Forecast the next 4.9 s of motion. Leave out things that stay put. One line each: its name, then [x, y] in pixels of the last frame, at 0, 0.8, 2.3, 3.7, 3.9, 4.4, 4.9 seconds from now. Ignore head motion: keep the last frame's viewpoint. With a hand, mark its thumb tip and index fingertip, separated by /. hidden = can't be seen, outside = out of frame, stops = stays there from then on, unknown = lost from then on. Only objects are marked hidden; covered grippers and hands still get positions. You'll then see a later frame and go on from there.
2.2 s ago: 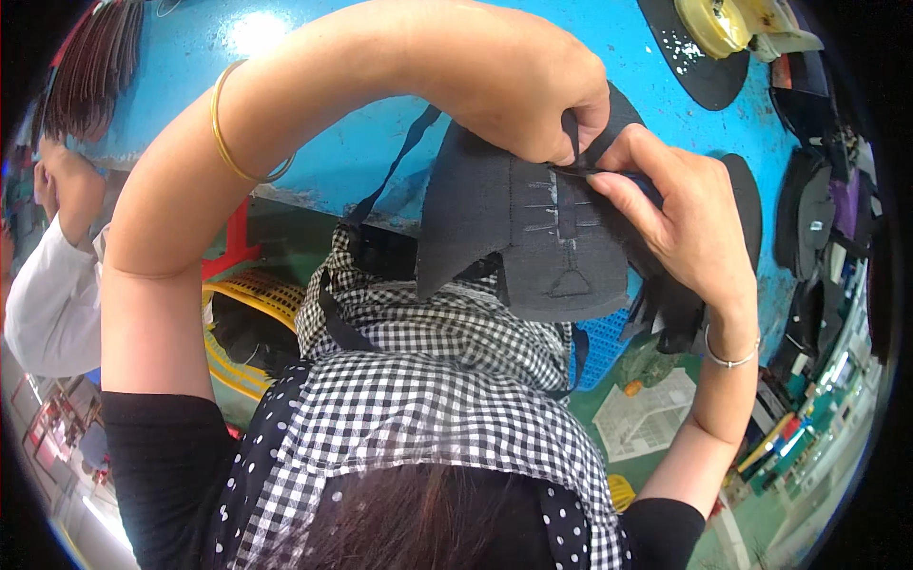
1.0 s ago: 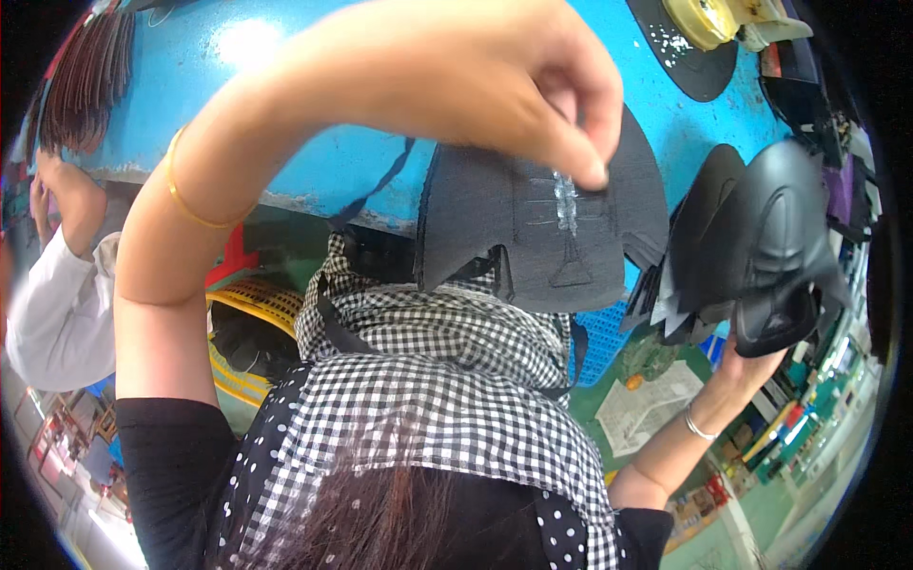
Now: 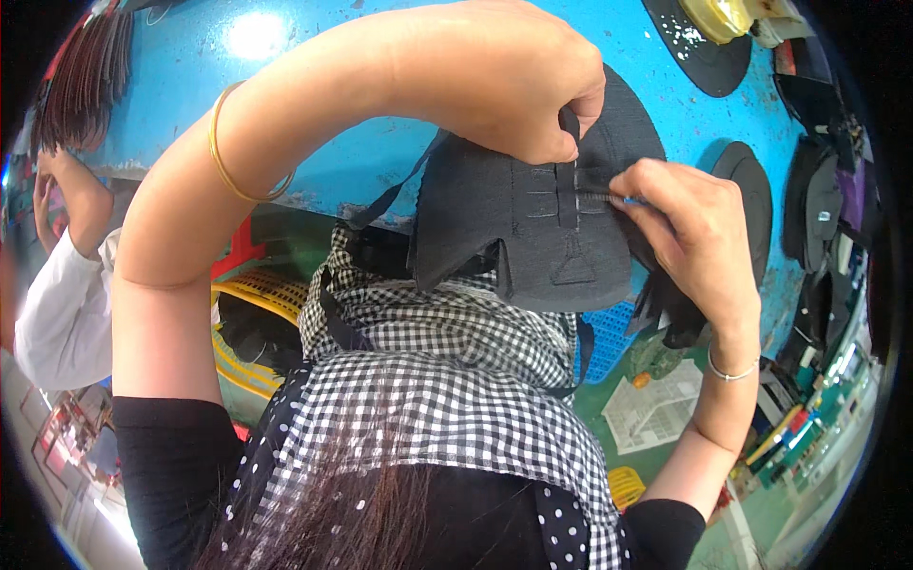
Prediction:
thread snips with blue handle: [613, 198] [526, 230] [625, 230] [787, 215] [757, 149] [787, 219] [726, 218]
long black tape strip: [392, 192] [375, 137] [398, 188] hidden hidden hidden hidden
black shoe upper: hidden hidden [552, 199] [728, 227] [718, 237] [725, 242] [733, 242]
left hand: [568, 146]/[552, 132] outside/[566, 7] [561, 150]/[548, 125] [658, 326]/[680, 315] [650, 291]/[660, 285] [650, 282]/[663, 280] [645, 282]/[660, 281]
right hand: [626, 206]/[633, 188] [572, 239]/[567, 185] [633, 233]/[641, 218] [781, 218]/[787, 201] [749, 159]/[761, 142] [786, 215]/[788, 204] [718, 292]/[737, 255]

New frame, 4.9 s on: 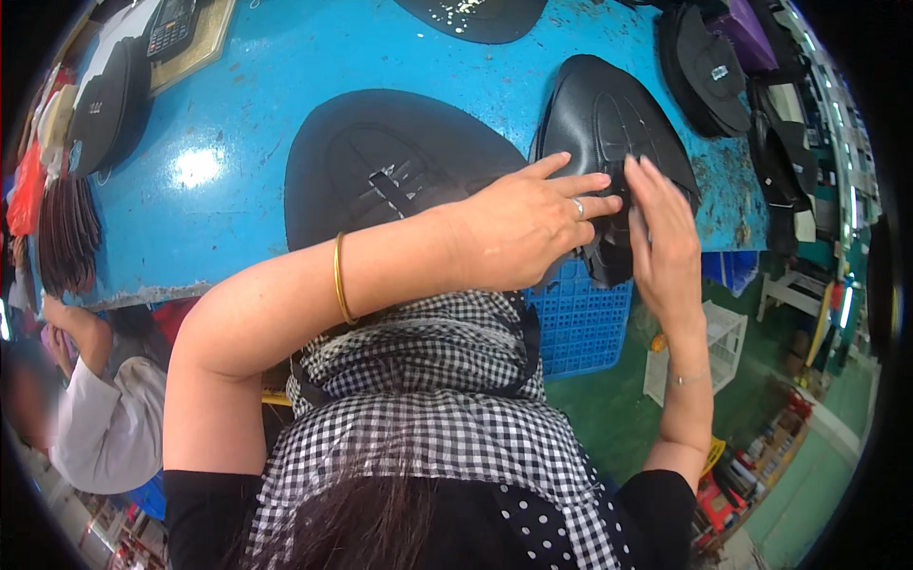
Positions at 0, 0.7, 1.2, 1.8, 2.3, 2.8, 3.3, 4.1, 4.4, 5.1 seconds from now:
thread snips with blue handle: [599, 140] [408, 246] [532, 121] [759, 206] [661, 66] [649, 116] [647, 102] [519, 153] [487, 183] [429, 176]
long black tape strip: hidden hidden hidden hidden hidden hidden hidden [281, 298] [307, 296] [357, 156]
black shoe upper: [613, 157] [595, 170] [595, 170] hidden hidden hidden hidden hidden hidden hidden
black shoe upper: [388, 182] [388, 182] [422, 119] [595, 151] [629, 154] [608, 154] [607, 160] [518, 113] stops
left hand: [549, 244]/[569, 236] [353, 379]/[359, 366] unknown
right hand: [638, 214]/[630, 168] [422, 241]/[397, 190] [473, 139]/[478, 113] [761, 178]/[759, 153] [640, 61]/[649, 32] [618, 135]/[646, 93] [617, 110]/[649, 91] [510, 163]/[516, 169] [493, 197]/[502, 190] [453, 186]/[450, 163]

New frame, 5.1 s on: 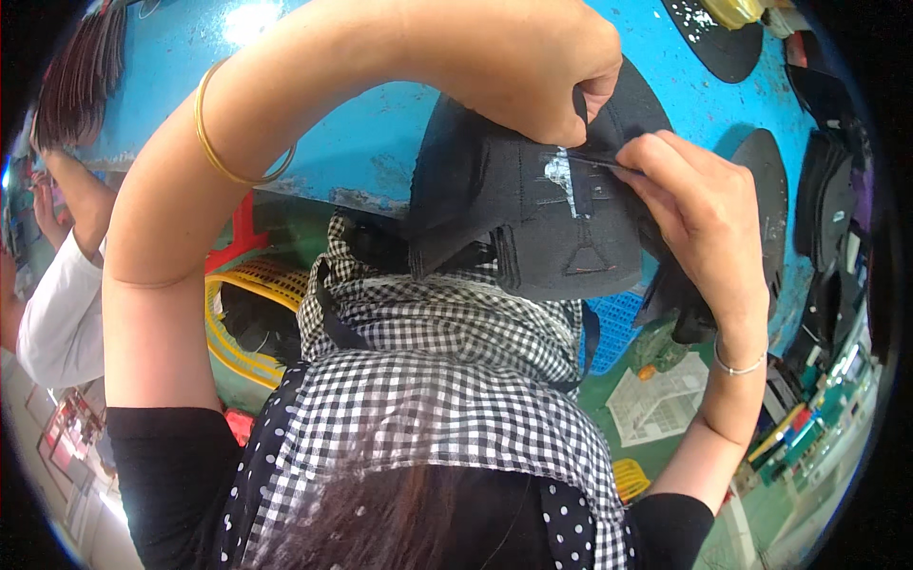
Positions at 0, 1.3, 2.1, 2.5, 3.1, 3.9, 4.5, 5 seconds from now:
thread snips with blue handle: [606, 161] hidden [613, 222] [627, 163] [588, 195] [811, 316] [609, 226] [633, 157]
long black tape strip: [581, 107] [322, 130] [346, 151] [351, 144] [356, 121] [374, 161] [397, 172] [395, 173]
black shoe upper: [545, 182] [807, 229] [759, 194] [759, 194] [759, 194] hidden hidden hidden
black shoe upper: hidden [543, 182] [543, 182] [543, 182] [543, 182] [767, 246] [772, 233] [772, 233]
left hand: [578, 124]/[563, 111] [582, 90]/[568, 86] [558, 135]/[547, 114] [568, 131]/[549, 118] [592, 33]/[587, 37] [582, 202]/[578, 172] [559, 130]/[548, 109] [555, 124]/[546, 120]
right hand: [626, 186]/[638, 164] [827, 302]/[831, 265] [626, 225]/[633, 207] [631, 174]/[640, 149] [598, 207]/[605, 156] [824, 318]/[822, 297] [619, 222]/[631, 210] [629, 168]/[648, 149]

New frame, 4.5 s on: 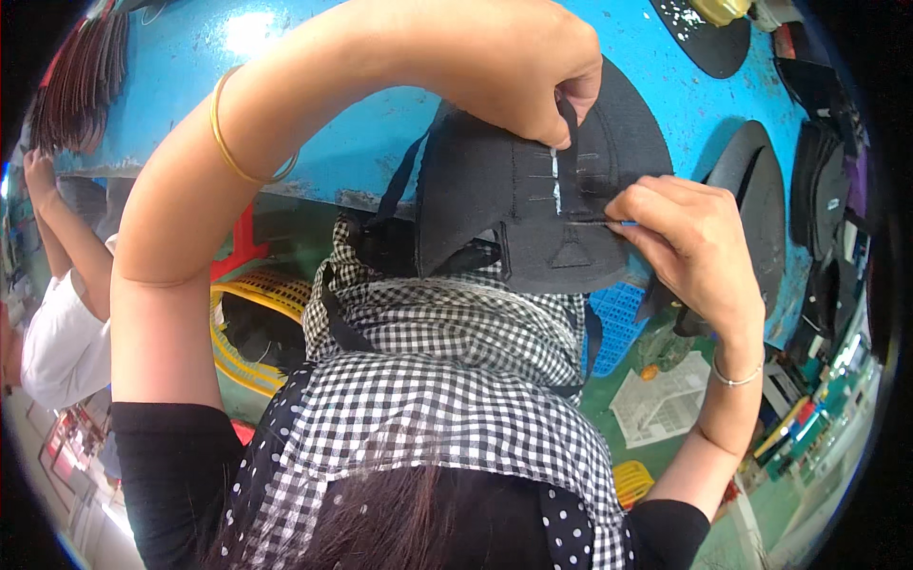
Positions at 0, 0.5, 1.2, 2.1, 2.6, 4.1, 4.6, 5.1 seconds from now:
thread snips with blue handle: [608, 222] [627, 154] [475, 203] [825, 321] [796, 186] [783, 370] [666, 242] [694, 197]
long black tape strip: [401, 174] [400, 173] [378, 67] hidden hidden hidden [298, 114] [393, 176]
black shoe upper: [545, 178] [545, 178] [545, 178] [545, 178] [769, 254] [758, 208] stops
right hand: [617, 218]/[628, 205] [624, 165]/[642, 145] [533, 218]/[539, 183] [820, 304]/[821, 287] [786, 189]/[792, 181] [780, 348]/[789, 321] [638, 250]/[672, 213] [676, 203]/[678, 195]

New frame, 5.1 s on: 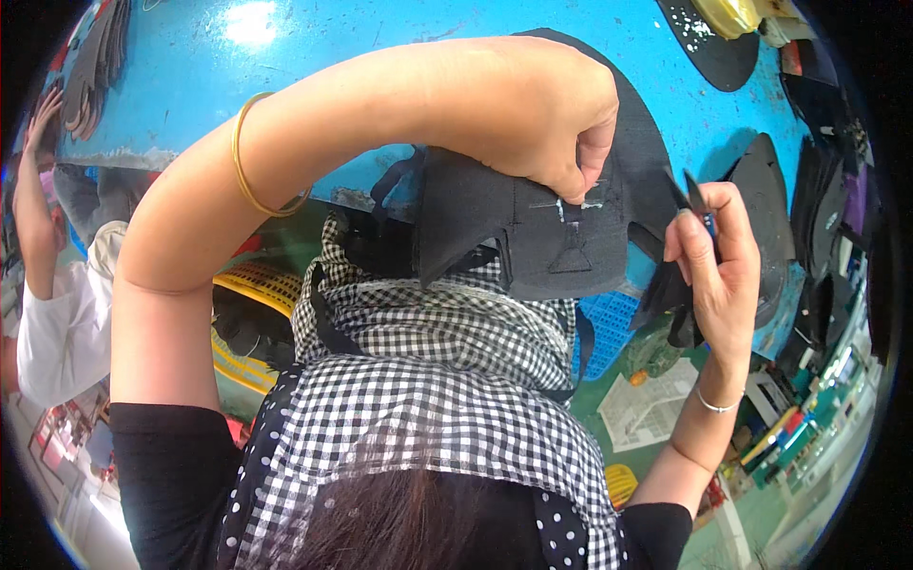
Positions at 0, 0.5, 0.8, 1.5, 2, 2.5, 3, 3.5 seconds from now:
thread snips with blue handle: [696, 208] [616, 217] [619, 229] [605, 150] [511, 223] [599, 238] [672, 254] [598, 181]
long black tape strip: [394, 174] [391, 176] [387, 179] [401, 167] [370, 111] [402, 166] [384, 194] [408, 170]
black shoe upper: [545, 192] [545, 192] [545, 192] [545, 192] [545, 192] [803, 255] [754, 220] [754, 220]
left hand: [565, 187]/[562, 169] [556, 178]/[566, 168] [566, 159]/[572, 140] [572, 126]/[563, 121] outside [580, 194]/[574, 172] [563, 167]/[556, 140] [561, 139]/[547, 122]
right hand: [677, 213]/[679, 206] [617, 230]/[628, 216] [629, 233]/[637, 219] [616, 164]/[627, 143] [545, 239]/[548, 179] [820, 302]/[825, 281] [676, 262]/[683, 250] [615, 200]/[623, 176]

